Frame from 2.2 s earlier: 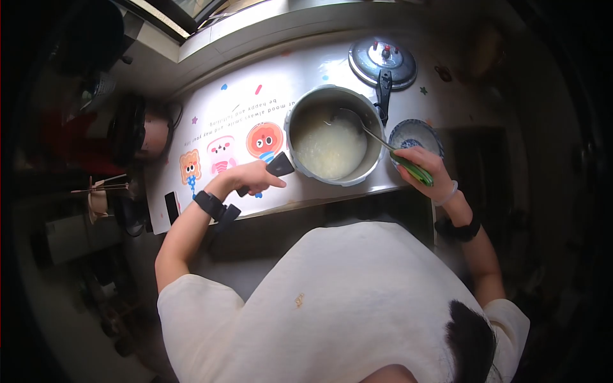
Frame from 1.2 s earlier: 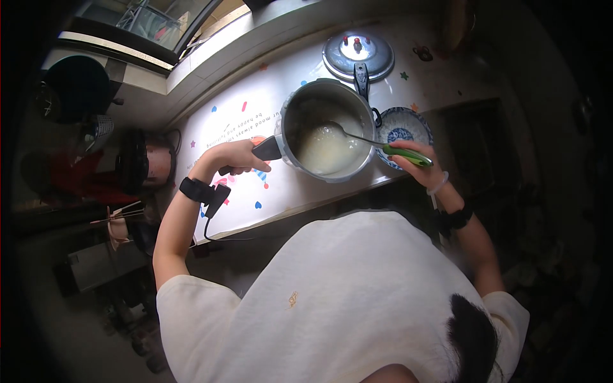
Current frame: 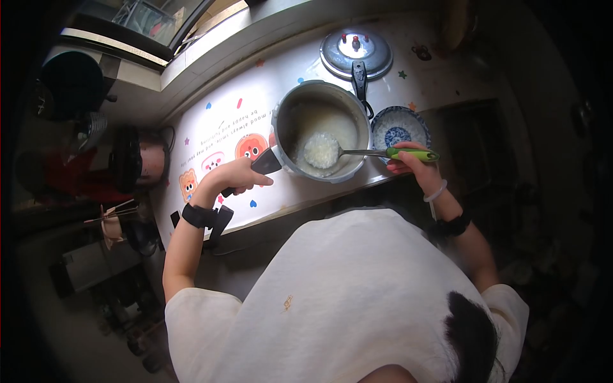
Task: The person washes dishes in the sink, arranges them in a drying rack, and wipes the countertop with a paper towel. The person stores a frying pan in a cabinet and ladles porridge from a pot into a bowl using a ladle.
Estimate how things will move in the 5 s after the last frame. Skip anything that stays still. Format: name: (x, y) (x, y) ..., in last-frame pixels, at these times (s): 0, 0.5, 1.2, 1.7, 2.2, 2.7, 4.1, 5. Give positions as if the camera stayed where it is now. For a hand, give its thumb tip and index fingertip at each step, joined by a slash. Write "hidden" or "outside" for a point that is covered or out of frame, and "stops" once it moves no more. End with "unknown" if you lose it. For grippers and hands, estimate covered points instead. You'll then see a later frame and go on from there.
metal ladle with green handle: (373, 153) (411, 154) (448, 160) (459, 153) (376, 133) (385, 137) (375, 159) (374, 161)
right hand: (404, 152)/(396, 146) (451, 162)/(443, 154) (462, 185)/(462, 174) (492, 171)/(488, 163) (397, 159)/(391, 147) (405, 154)/(402, 144) (400, 168)/(396, 160) (403, 165)/(399, 160)

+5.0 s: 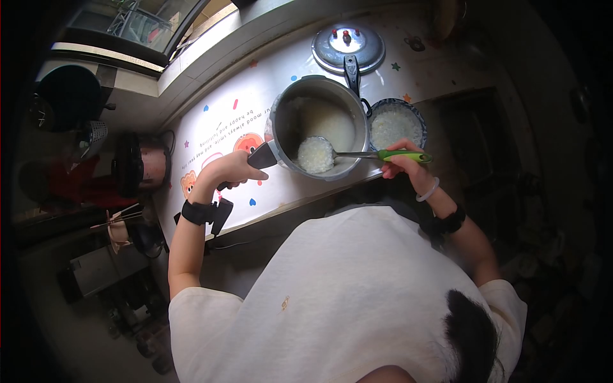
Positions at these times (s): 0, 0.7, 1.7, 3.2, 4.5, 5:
metal pressure cooker pot with black handle: (318, 128) (319, 129) (319, 127) (306, 136) (511, 106) (515, 119)
metal ladle with green handle: (365, 154) (367, 156) (392, 152) (435, 177) (474, 165) (484, 166)
left hand: (265, 179)/(248, 176) (266, 179)/(248, 177) (264, 177)/(246, 177) (271, 199)/(260, 204) (473, 130)/(469, 121) (477, 130)/(477, 123)
right hand: (395, 157)/(390, 152) (398, 159)/(393, 154) (433, 161)/(427, 154) (456, 205)/(457, 198) (479, 187)/(477, 179) (485, 187)/(483, 180)

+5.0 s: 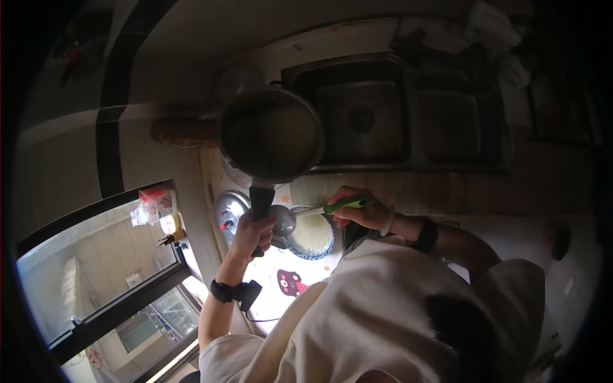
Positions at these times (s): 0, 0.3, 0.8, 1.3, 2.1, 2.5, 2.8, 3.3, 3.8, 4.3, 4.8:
metal pressure cooker pot with black handle: (270, 136) (278, 132) (283, 130) (285, 127) (290, 121) (293, 119) (294, 117) (299, 116) (303, 113) (305, 113) (308, 112)
left hand: (275, 219)/(267, 222) (280, 213)/(271, 216) (281, 212)/(275, 213) (284, 210)/(276, 211) (287, 202)/(279, 203) (290, 196)/(282, 197) (291, 195)/(283, 196) (295, 192)/(286, 191) (297, 189)/(288, 188) stops

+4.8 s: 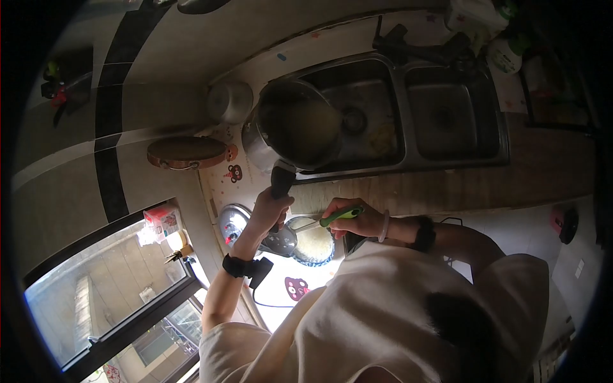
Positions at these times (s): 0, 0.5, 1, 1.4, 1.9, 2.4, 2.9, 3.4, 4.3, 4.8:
metal pressure cooker pot with black handle: (294, 126) (295, 125) (293, 127) (286, 132) (246, 155) (247, 177) (251, 190) (251, 191) (256, 195) (259, 195)
metal ladle with green handle: (313, 225) (314, 223) (314, 224) (314, 227) (326, 225) (390, 134) (267, 202) (269, 187) (276, 187) (299, 173)
left hand: (292, 201)/(286, 199) (292, 198)/(285, 197) (292, 199)/(285, 199) (285, 207)/(279, 210) (264, 236)/(259, 243) (269, 250)/(265, 252) (268, 256)/(263, 258) (261, 253)/(256, 255) (264, 256)/(260, 255) (265, 257)/(262, 253)
right hand: (334, 225)/(328, 220) (334, 223)/(328, 219) (334, 225)/(327, 220) (334, 226)/(327, 221) (356, 211)/(351, 207) (433, 152)/(426, 138) (301, 211)/(285, 217) (293, 191)/(278, 195) (299, 187)/(279, 185) (316, 166)/(313, 158)

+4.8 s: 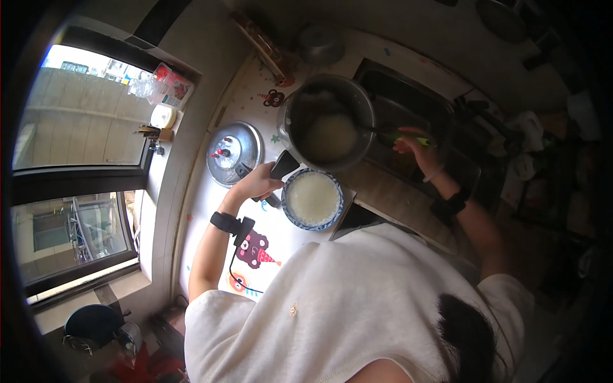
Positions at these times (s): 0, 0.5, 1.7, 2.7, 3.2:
metal ladle with green handle: (381, 132) (382, 133) (346, 134) (365, 143) (370, 152)
left hand: (283, 184)/(279, 179) (282, 185)/(279, 178) (268, 184)/(271, 177) stops
right hand: (405, 135)/(400, 130) (413, 128)/(406, 128) (364, 155)/(351, 150) (388, 162)/(386, 147) (394, 154)/(390, 148)

